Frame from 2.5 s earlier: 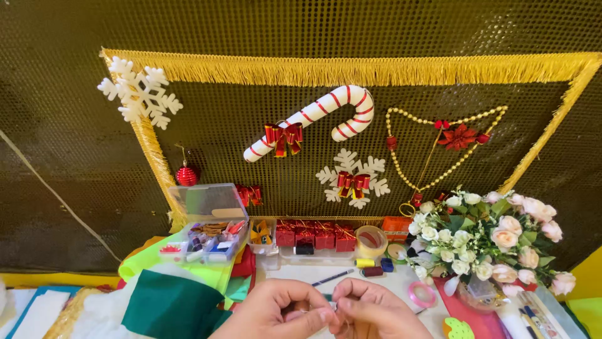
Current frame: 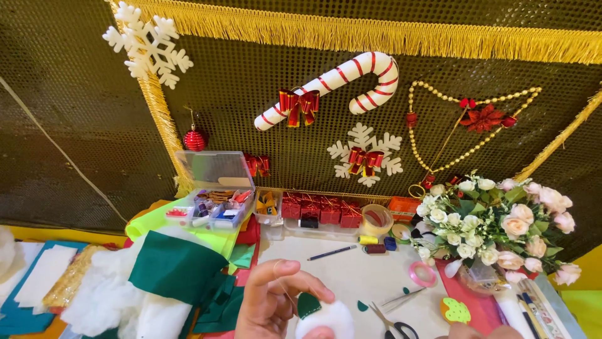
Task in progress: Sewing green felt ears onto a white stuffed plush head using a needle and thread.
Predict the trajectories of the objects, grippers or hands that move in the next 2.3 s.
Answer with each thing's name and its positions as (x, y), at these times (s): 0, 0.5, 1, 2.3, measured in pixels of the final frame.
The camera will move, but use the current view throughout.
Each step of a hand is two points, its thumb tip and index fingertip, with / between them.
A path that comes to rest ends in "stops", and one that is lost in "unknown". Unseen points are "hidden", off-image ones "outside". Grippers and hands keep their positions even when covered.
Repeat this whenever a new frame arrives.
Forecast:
white plush head with green felt details: (325, 320) (318, 328) (323, 334) outside
left hand: (329, 330)/(293, 267) (334, 328)/(297, 265) (340, 336)/(311, 277) outside

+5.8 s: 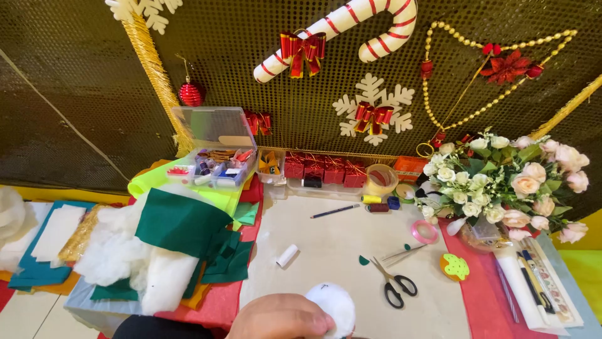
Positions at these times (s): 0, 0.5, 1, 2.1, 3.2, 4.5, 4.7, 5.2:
white plush head with green felt details: (331, 307) (325, 310) (333, 332) outside (328, 310) (343, 299) (359, 302) (372, 315)
black-handled scissors: (392, 282) (392, 282) (392, 282) (392, 282) (392, 282) (359, 290) (378, 288) (389, 292)
needle with white thread: hidden hidden (544, 239) (426, 227) (332, 280) hidden hidden (284, 262)
left hand: (324, 336)/(320, 316) outside/(346, 319) outside/(363, 303) (328, 332)/(283, 320) (338, 266)/(339, 288) (268, 162)/(287, 174) (266, 219)/(259, 229) (235, 216)/(226, 242)

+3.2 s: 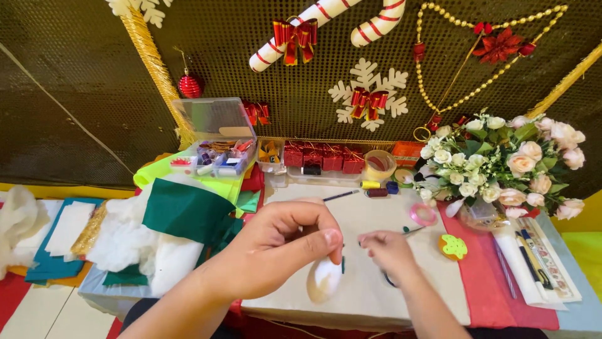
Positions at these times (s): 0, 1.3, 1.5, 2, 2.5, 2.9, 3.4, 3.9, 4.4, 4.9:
white plush head with green felt details: (325, 280) (346, 285) (361, 286) (373, 297) (376, 295) (368, 305) (354, 306) hidden hidden hidden
black-handled scissors: (389, 276) (359, 271) (376, 268) (387, 271) (392, 269) (396, 282) (408, 289) (401, 320) (412, 326) (413, 325)
needle with white thread: (328, 252) hidden hidden (288, 251) (292, 255) (294, 250) (285, 260) (318, 282) (309, 282) (311, 283)
left hand: (334, 240)/(335, 260) (269, 153)/(288, 164) (269, 210)/(263, 220) (239, 207)/(231, 233) (285, 268)/(294, 251) (349, 306)/(362, 271) (345, 309)/(356, 276) (338, 329)/(372, 313) (341, 333)/(375, 322) (343, 333)/(377, 322)
right hand: (366, 241)/(363, 239) (337, 284)/(351, 253) (352, 287)/(371, 250) (363, 303)/(377, 257) (363, 310)/(387, 266) (362, 333)/(399, 279) (419, 304)/(403, 300) outside/(424, 317) outside/(436, 332) outside/(430, 331)

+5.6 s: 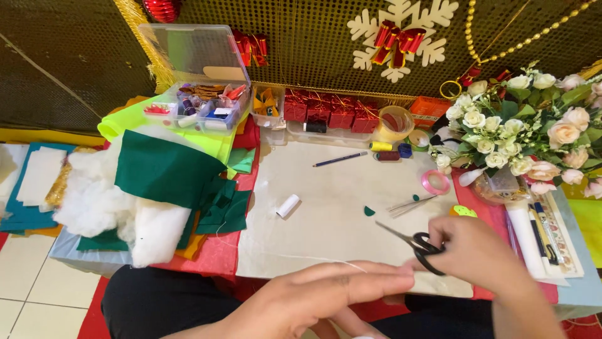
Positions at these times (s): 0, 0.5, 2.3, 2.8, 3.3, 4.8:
white plush head with green felt details: hidden hidden (387, 300) (386, 307) (386, 312) (366, 274)
black-handled scissors: (418, 246) (394, 228) (396, 220) stops
needle with white thread: (315, 259) (318, 247) (263, 273) (254, 275) (253, 280) (235, 224)
left hand: outside/(403, 287) outside/(395, 268) (371, 310)/(367, 296) (377, 319)/(371, 289) (372, 325)/(376, 310) (358, 287)/(325, 221)
right hand: (414, 273)/(440, 256) (395, 246)/(399, 240) unknown

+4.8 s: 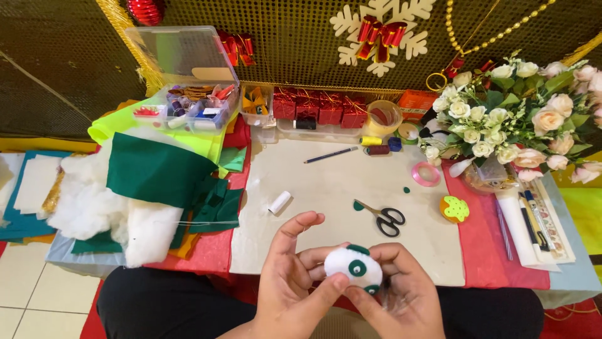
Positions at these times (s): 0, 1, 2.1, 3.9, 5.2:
white plush head with green felt details: (353, 268) (340, 250) (333, 220) stops
metal tweezers: hidden (384, 251) (396, 190) stops
needle with white thread: (221, 222) (224, 221) (282, 286) (318, 295) (320, 282)
left hand: (343, 281)/(311, 218) (308, 229)/(303, 203) (316, 302)/(339, 289) outside/(330, 325) (308, 267)/(317, 266)
right hand: (353, 297)/(363, 260) (354, 264)/(352, 238) (365, 241)/(356, 242) (334, 306)/(314, 294) (332, 290)/(328, 290)

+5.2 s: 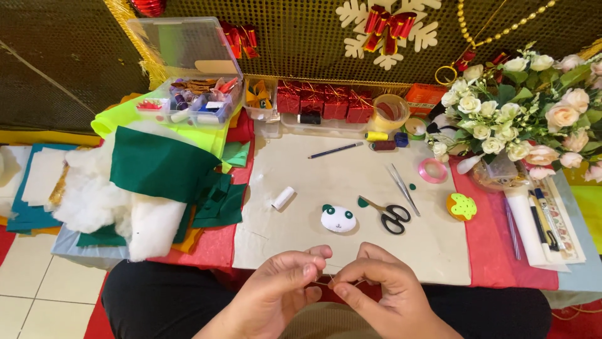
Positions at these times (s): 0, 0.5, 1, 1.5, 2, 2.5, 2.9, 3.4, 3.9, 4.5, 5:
needle with white thread: (325, 282) (326, 280) (326, 277) (326, 274) (331, 274) (336, 272) (347, 273) (354, 292) (324, 277) (333, 279) (337, 271)
left hand: (313, 267)/(322, 267) (310, 261)/(317, 263) (317, 265)/(325, 257) (312, 256)/(318, 252) (323, 267)/(307, 282) (328, 274)/(307, 267) (314, 267)/(318, 261) (324, 317)/(324, 322) (310, 250)/(314, 244) (320, 258)/(322, 258) (320, 256)/(316, 262)
right hand: (338, 291)/(333, 291) (334, 300)/(330, 296) (335, 302)/(328, 295) (338, 285)/(333, 278) (341, 276)/(337, 271) (347, 272)/(345, 267) (373, 281)/(369, 276) (375, 275)/(375, 266) (331, 296)/(328, 289) (343, 293)/(340, 285) (348, 280)/(347, 270)

